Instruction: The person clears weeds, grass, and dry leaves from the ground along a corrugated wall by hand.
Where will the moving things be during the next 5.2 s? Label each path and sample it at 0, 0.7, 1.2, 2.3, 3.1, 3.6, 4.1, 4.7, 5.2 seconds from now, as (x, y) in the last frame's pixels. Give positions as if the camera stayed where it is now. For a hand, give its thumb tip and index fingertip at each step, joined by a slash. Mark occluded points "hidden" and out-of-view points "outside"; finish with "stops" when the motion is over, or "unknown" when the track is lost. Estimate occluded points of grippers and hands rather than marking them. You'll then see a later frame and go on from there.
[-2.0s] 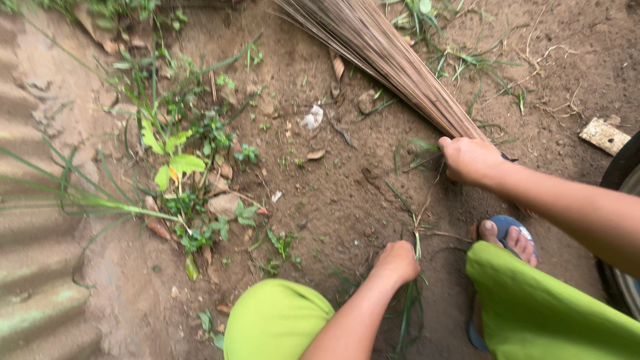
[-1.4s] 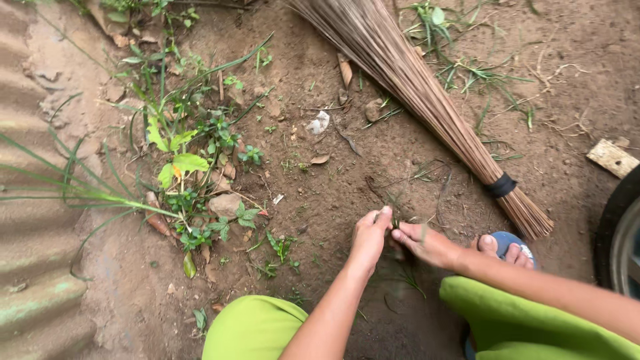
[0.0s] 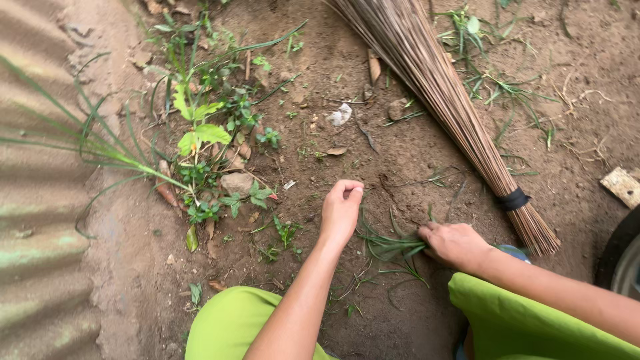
bunch of thin grass blades: (395, 247) (396, 127) hidden hidden hidden hidden hidden hidden hidden
left hand: (359, 189)/(359, 186) (290, 139)/(295, 134) (240, 180)/(246, 176) (301, 291)/(302, 287) (291, 290)/(290, 283) (293, 296)/(290, 289) (294, 302)/(292, 295) stops
right hand: (426, 251)/(427, 243) (410, 179)/(418, 173) (335, 155)/(344, 152) (346, 170)/(348, 165) (326, 148)/(342, 146) (326, 144)/(328, 141) (288, 140)/(299, 138) (295, 118)/(299, 117) (308, 99)/(318, 97)

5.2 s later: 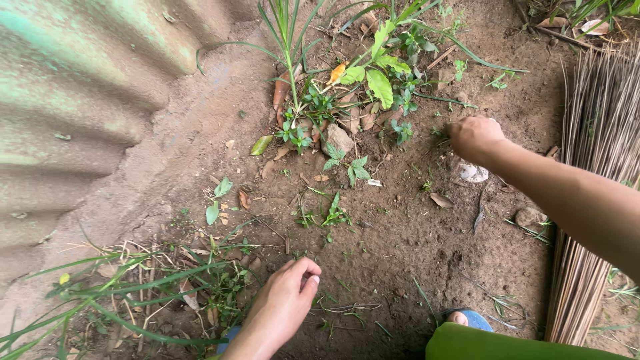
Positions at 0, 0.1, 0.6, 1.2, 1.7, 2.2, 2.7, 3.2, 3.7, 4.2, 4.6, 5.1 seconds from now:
gray-brown rock: (339, 140) (339, 140) (339, 140) (385, 190) (384, 265) stops
small weed with serrated leaves: (353, 167) (353, 167) (353, 167) (353, 167) (317, 176) (313, 229) (344, 238) stops
small dark green leafy weed: (294, 136) (294, 136) (294, 136) (294, 136) (294, 136) (294, 136) (294, 136) (288, 123) (308, 158) (353, 222) stops
bluish-green leafy weed: (405, 99) (405, 99) (405, 99) (405, 99) (405, 99) (405, 99) (405, 99) (405, 99) (405, 99) (405, 99) (406, 96) (387, 119)
flat brown rectangular scrap: hidden hidden hidden hidden hidden hidden hidden hidden hidden (343, 136) (323, 157) (323, 157)
left hand: (315, 281)/(313, 274) (317, 280)/(314, 274) (319, 284)/(317, 277) (316, 291)/(314, 286) (274, 241)/(274, 231) (7, 6)/outside (12, 19)/outside outside (130, 85)/outside (272, 102)/(279, 77) (339, 111)/(338, 102) (335, 114)/(333, 109)
right hand: (457, 130)/(464, 136) (451, 140)/(450, 145) (381, 137)/(375, 127) (383, 196)/(388, 193) (331, 172)/(331, 179) (352, 227)/(359, 222) (338, 137)/(332, 138) (293, 135)/(279, 137) (312, 140)/(314, 141) (361, 126)/(371, 126) (394, 135)/(396, 127) (371, 166)/(381, 172)

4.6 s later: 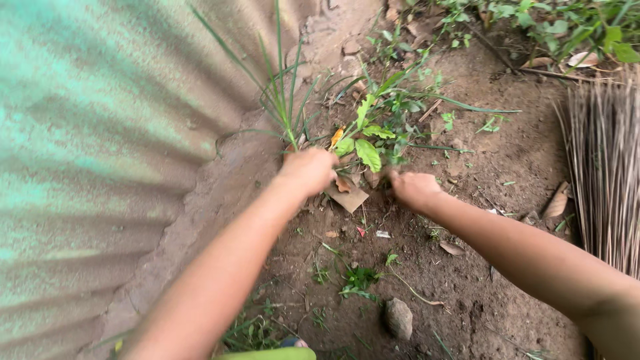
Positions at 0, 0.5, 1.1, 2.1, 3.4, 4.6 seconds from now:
tall grass clump: (286, 118) (286, 118) (286, 118) (286, 118) (286, 118) (250, 168)
long-stemmed grass stalk: (390, 82) (390, 82) (390, 82) (390, 82) (390, 82) (334, 81)
small dark green leafy weed: (361, 277) (361, 277) (361, 277) (360, 292) (350, 300) (327, 281)
bluish-green leafy weed: (396, 152) (379, 179) (348, 228) (373, 305) (365, 331) hidden
left hand: (332, 178)/(331, 169) (330, 180)/(329, 174) (296, 228)/(298, 227) (299, 212)/(297, 209) (296, 198)/(293, 197) (311, 150)/(308, 150)
right hand: (393, 186)/(396, 177) (372, 220)/(384, 224) (340, 198)/(342, 208) (378, 279)/(376, 287) (365, 302)/(368, 293) (314, 184)/(312, 181)

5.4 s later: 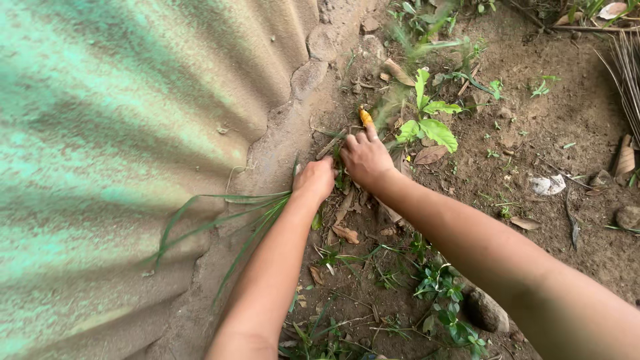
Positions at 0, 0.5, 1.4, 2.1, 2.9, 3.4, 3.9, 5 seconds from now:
tall grass clump: (272, 207) (272, 205) (296, 184) (296, 182) (292, 185) (340, 114) (380, 118) (448, 193)
long-stemmed grass stalk: (405, 80) (457, 217) (442, 91) (449, 135) (460, 157) (462, 211) (451, 224) (482, 209)
left hand: (334, 172)/(329, 168) (335, 169)/(328, 170) (271, 171)/(269, 165) (264, 164)/(261, 158) (262, 164)/(263, 161) (259, 160)/(258, 158) (257, 162)/(258, 160) (253, 166)/(254, 165)
right hand: (348, 161)/(348, 151) (354, 183)/(353, 180) (333, 129)/(333, 135) (341, 164)/(343, 164) (346, 186)/(342, 170) (350, 142)/(346, 151) (366, 158)/(362, 162) (359, 173)/(362, 165)

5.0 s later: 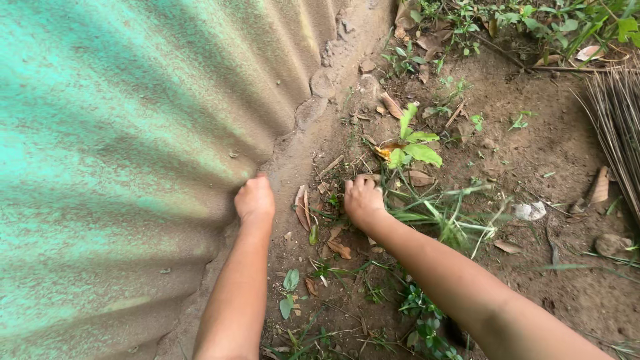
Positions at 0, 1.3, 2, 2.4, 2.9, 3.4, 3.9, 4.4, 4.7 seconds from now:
tall grass clump: (425, 212) (335, 247) (393, 284) outside (612, 62) stops
left hand: (258, 183)/(260, 183) (264, 180)/(264, 182) (261, 180)/(262, 179) (286, 180)/(287, 181) (340, 202)/(335, 203) (370, 189)/(371, 192) (355, 168)/(341, 161) (339, 165)/(337, 166) (346, 169)/(343, 167)
right hand: (350, 192)/(355, 186) (339, 172)/(339, 192) (372, 201)/(366, 212) (554, 220)/(554, 212) (636, 225)/(639, 223) (557, 192)/(550, 191) (510, 188)/(507, 190) (504, 182)/(501, 187) (496, 176)/(492, 178)

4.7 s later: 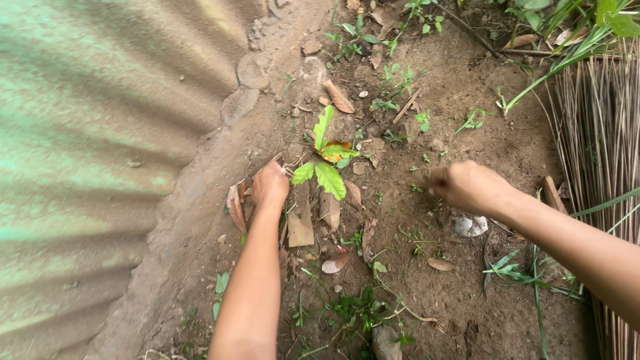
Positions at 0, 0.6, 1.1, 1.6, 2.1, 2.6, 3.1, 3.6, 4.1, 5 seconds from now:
left hand: (280, 172)/(280, 169) (318, 279)/(312, 275) (381, 296)/(364, 276) (389, 293)/(372, 272) (389, 292)/(374, 271) (388, 292)/(373, 271) (389, 290)/(375, 271) stops
right hand: (431, 192)/(430, 192) (389, 141)/(392, 134) (415, 177)/(410, 163) (416, 201)/(416, 183) (418, 183)/(419, 184) (473, 109)/(477, 101) (473, 126)/(480, 117) (430, 120)/(421, 121) (416, 116)/(413, 118) (378, 135)/(385, 133)

